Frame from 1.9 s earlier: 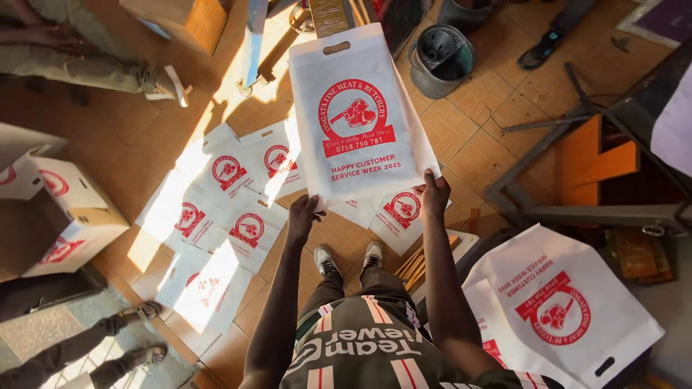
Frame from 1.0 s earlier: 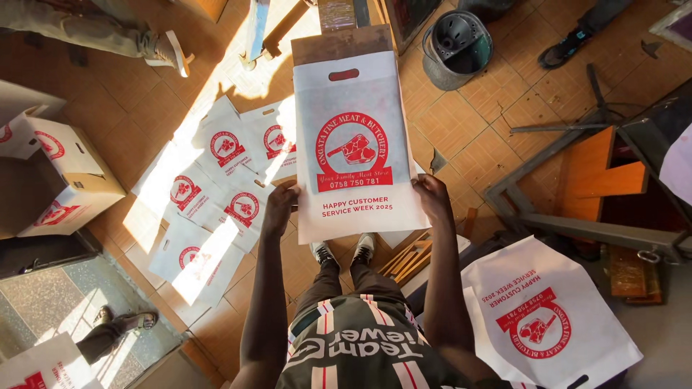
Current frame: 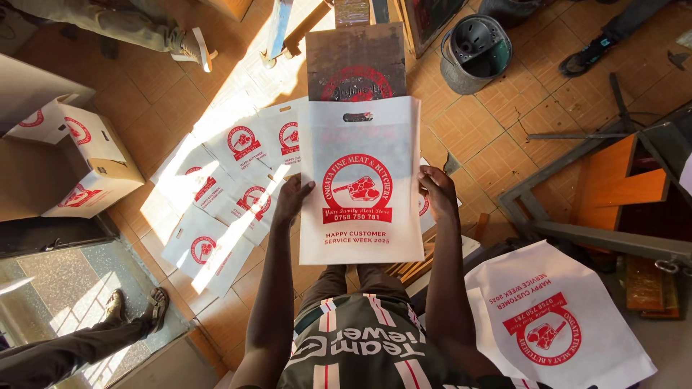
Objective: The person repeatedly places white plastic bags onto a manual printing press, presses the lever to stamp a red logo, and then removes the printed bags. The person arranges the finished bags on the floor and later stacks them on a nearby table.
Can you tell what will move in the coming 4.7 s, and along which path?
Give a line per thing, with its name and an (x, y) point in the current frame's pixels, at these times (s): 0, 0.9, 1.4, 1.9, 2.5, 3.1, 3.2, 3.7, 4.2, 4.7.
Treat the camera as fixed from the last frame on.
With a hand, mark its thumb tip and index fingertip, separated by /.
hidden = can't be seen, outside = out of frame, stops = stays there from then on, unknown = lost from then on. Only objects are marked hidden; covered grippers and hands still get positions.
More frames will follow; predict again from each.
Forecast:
white bag with red logo: (360, 182) (295, 246) (76, 312) outside outside outside outside outside outside hidden
left hand: (320, 181)/(314, 174) (276, 233)/(275, 227) (142, 303)/(137, 299) (73, 380)/(66, 386) outside (62, 335)/(60, 337) (75, 316)/(73, 318) (179, 255)/(177, 253) (264, 220)/(266, 217) (304, 190)/(308, 187)
right hand: (418, 174)/(418, 171) (374, 234)/(377, 226) (203, 253)/(204, 247) (65, 302)/(67, 301) (17, 312)/(14, 315) (61, 283)/(59, 282) (74, 270)/(72, 269) (210, 213)/(208, 210) (306, 199)/(303, 193) (356, 182)/(356, 176)

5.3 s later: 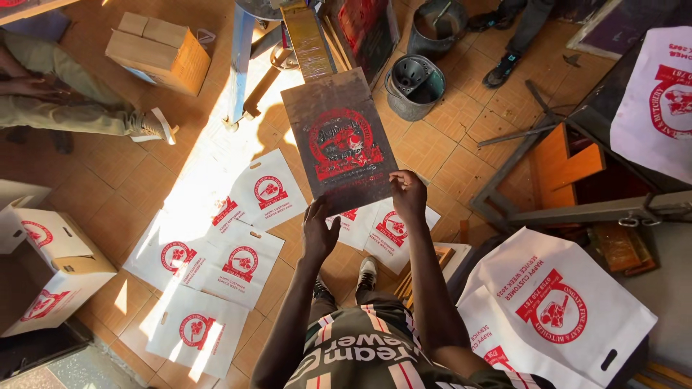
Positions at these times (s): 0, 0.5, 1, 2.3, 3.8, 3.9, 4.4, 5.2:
white bag with red logo: hidden hidden hidden hidden (478, 28) (478, 28) (478, 28) (318, 165)
ink-stained wooden press platen: (341, 142) (336, 145) (334, 146) (336, 145) (85, 171) (85, 171) (85, 171) hidden
left hand: (337, 219)/(333, 207) (334, 226)/(325, 208) (328, 214)/(305, 193) (330, 199)/(298, 186) (328, 224)/(329, 217) (327, 227)/(329, 219) (335, 229)/(336, 220) (277, 225)/(274, 221)
right hand: (392, 181)/(389, 176) (385, 189)/(388, 181) (373, 197)/(386, 179) (365, 185)/(389, 171) (331, 221)/(329, 215) (330, 223)/(328, 217) (346, 226)/(342, 221) (391, 180)/(392, 186)

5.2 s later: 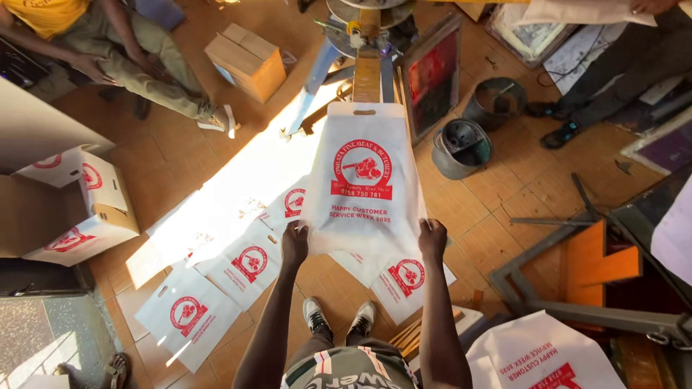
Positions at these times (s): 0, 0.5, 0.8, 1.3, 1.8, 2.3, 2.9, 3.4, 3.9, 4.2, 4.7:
white bag with red logo: (363, 178) (354, 209) (351, 210) (339, 237) (327, 253) (287, 282) (113, 376) outside outside outside outside
left hand: (305, 226)/(302, 222) (295, 236)/(291, 240) (304, 229)/(298, 222) (300, 214)/(292, 211) (311, 218)/(314, 213) (254, 270)/(257, 261) (139, 365)/(142, 366) outside outside outside outside
right hand: (420, 219)/(420, 225) (419, 250)/(420, 256) (401, 228)/(403, 231) (396, 223)/(398, 223) (386, 261)/(387, 255) (358, 276)/(362, 276) (242, 284)/(246, 283) (115, 321)/(132, 323) (61, 302)/(87, 303) outside/(7, 322) outside

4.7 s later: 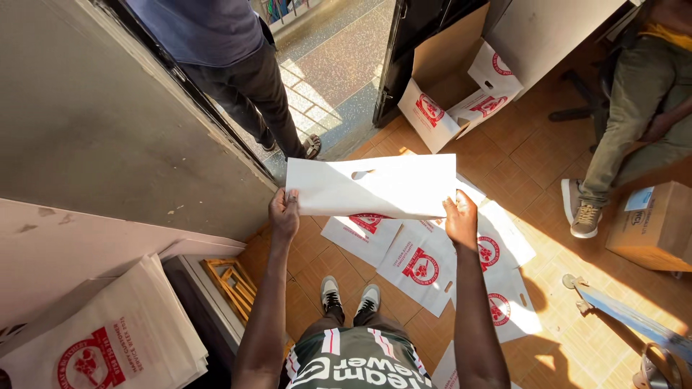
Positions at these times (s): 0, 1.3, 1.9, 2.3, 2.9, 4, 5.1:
white bag with red logo: (371, 187) (370, 174) (369, 165) (369, 161) (366, 135) (405, 225) hidden
left hand: (293, 192)/(299, 194) (292, 196)/(295, 187) (295, 192)/(296, 186) (296, 181)/(298, 176) (298, 167)/(296, 163) (498, 346)/(507, 355) outside
right hand: (443, 199)/(438, 203) (439, 184)/(438, 182) (435, 162)/(433, 166) (436, 148)/(433, 149) (437, 146)/(435, 147) (536, 371)/(535, 364) outside

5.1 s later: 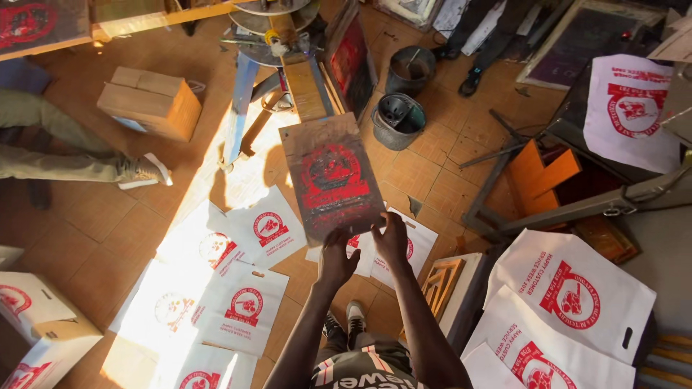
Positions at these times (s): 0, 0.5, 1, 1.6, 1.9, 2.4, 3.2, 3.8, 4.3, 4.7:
white bag with red logo: hidden (477, 27) (477, 27) (387, 154) (355, 168) (367, 206) (357, 234) (368, 251) (350, 301) (287, 383)
ink-stained wooden press platen: (332, 178) (185, 173) (185, 173) hidden hidden hidden hidden hidden hidden hidden
left hand: (358, 250)/(352, 232) (342, 250)/(343, 238) (375, 244)/(375, 232) (352, 230)/(336, 233) (317, 239)/(304, 243) (322, 282)/(312, 281) (311, 277)/(305, 274) (310, 249)/(300, 251) (298, 301)/(293, 303) outside
right hand: (373, 226)/(381, 213) (343, 239)/(338, 236) (374, 236)/(369, 233) (438, 191)/(434, 187) (412, 190)/(418, 201) (422, 232)/(429, 236) (390, 208)/(385, 208) (407, 217)/(402, 214) (390, 287)/(378, 263) (312, 309)/(311, 304)

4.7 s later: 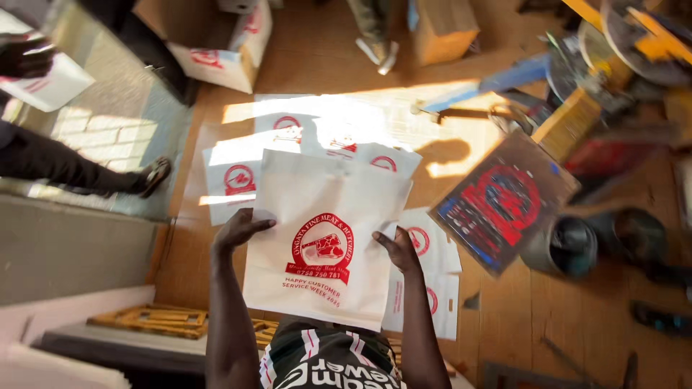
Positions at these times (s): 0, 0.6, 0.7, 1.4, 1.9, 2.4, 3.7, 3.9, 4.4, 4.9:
white bag with red logo: (323, 238) (155, 198) (136, 187) (62, 36) (62, 36) (62, 36) hidden hidden hidden hidden
ink-stained wooden press platen with blue marks: (504, 202) (504, 202) (504, 202) (504, 202) (504, 202) (504, 202) (514, 200) (515, 201) (514, 193) (453, 92)
left hand: (279, 222)/(272, 225) (116, 224)/(120, 228) (102, 216)/(106, 221) (91, 190)/(90, 191) (212, 161)/(212, 162) (339, 200)/(340, 197) (435, 181)/(431, 187) (438, 213)/(440, 209) (433, 216)/(441, 207) (453, 241)/(459, 242)
right hand: (372, 236)/(374, 234) (209, 152)/(212, 157) (181, 140)/(186, 148) (187, 119)/(186, 119) (235, 151)/(236, 152) (361, 208)/(360, 209) (518, 252)/(522, 259) (506, 258)/(517, 262) (480, 255)/(499, 256) (458, 240)/(454, 238)

